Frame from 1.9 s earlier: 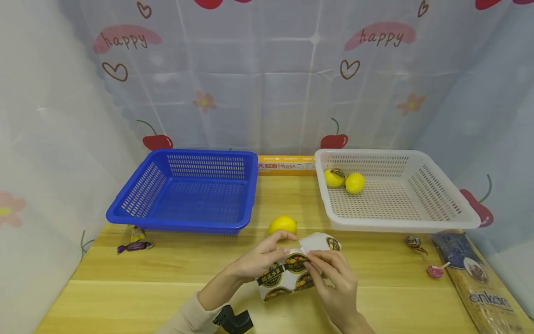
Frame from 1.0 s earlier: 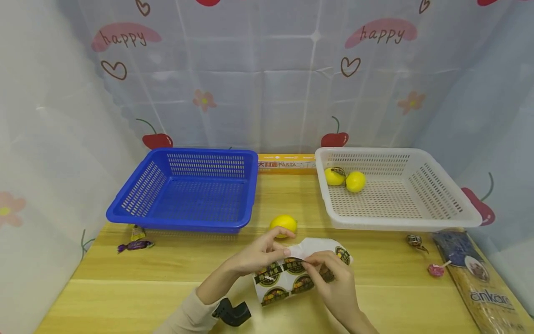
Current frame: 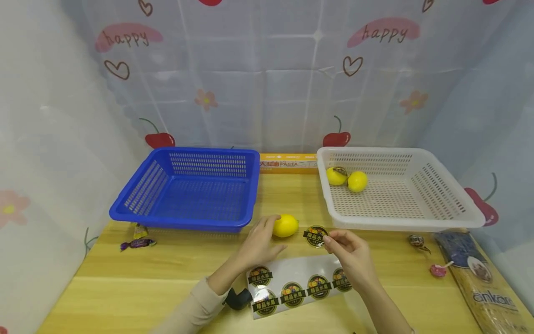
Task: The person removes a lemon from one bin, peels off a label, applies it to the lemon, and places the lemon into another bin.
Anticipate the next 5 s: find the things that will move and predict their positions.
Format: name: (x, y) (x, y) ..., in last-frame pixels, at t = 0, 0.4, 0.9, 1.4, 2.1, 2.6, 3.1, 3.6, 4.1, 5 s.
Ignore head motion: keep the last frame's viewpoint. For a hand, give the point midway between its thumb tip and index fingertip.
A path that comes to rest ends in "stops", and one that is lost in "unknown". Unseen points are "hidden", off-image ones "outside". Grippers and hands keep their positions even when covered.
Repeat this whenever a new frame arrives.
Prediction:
yellow lemon: (286, 225) (288, 225) (289, 212) (292, 213) (290, 217) (292, 221) (291, 217) (292, 221) (291, 219) (303, 209)
round black and gold label: (316, 237) (311, 234) (308, 223) (300, 218) (297, 222) (296, 221) (296, 219) (298, 222) (292, 218) (307, 210)
left hand: (286, 232) (293, 224) (294, 204) (294, 200) (300, 215) (297, 209) (297, 213) (298, 214) (289, 209) (302, 198)
right hand: (327, 238) (322, 235) (321, 224) (311, 217) (305, 218) (310, 211) (303, 213) (303, 218) (304, 217) (310, 210)

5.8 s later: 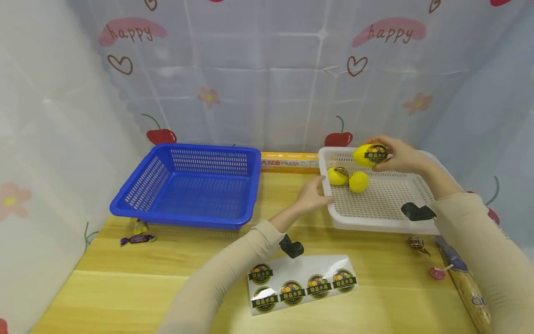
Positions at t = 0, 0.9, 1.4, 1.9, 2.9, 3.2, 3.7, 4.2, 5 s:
yellow lemon: (369, 155) (382, 169) (378, 177) stops
round black and gold label: (376, 153) (388, 166) (384, 173) (387, 177) (385, 185) (387, 188) (385, 182) (384, 175) (387, 179)
right hand: (371, 158) (385, 170) (382, 178) (389, 179) (388, 181) (388, 182) (385, 182) (388, 168) (375, 170)

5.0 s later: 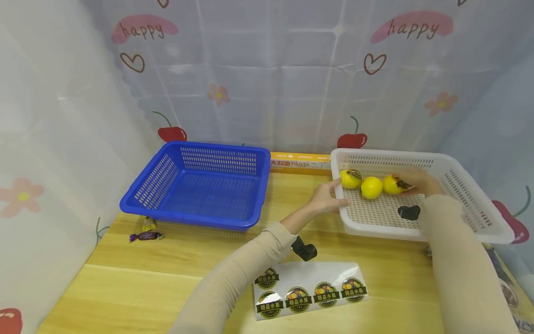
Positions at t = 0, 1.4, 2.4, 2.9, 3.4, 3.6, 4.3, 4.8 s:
round black and gold label: (403, 184) (403, 180) (396, 177) (391, 176) (387, 186) (386, 189) (396, 187) (403, 189)

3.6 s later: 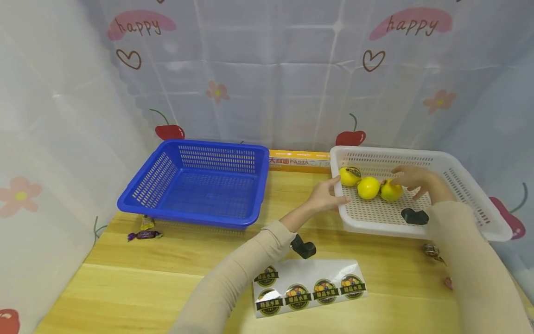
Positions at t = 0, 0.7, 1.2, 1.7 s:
yellow lemon: (391, 190) (394, 178) (395, 180) (397, 188)
round black and gold label: (385, 186) (394, 185) (401, 187) hidden
right hand: (394, 177) (400, 177) (400, 176) (371, 182)

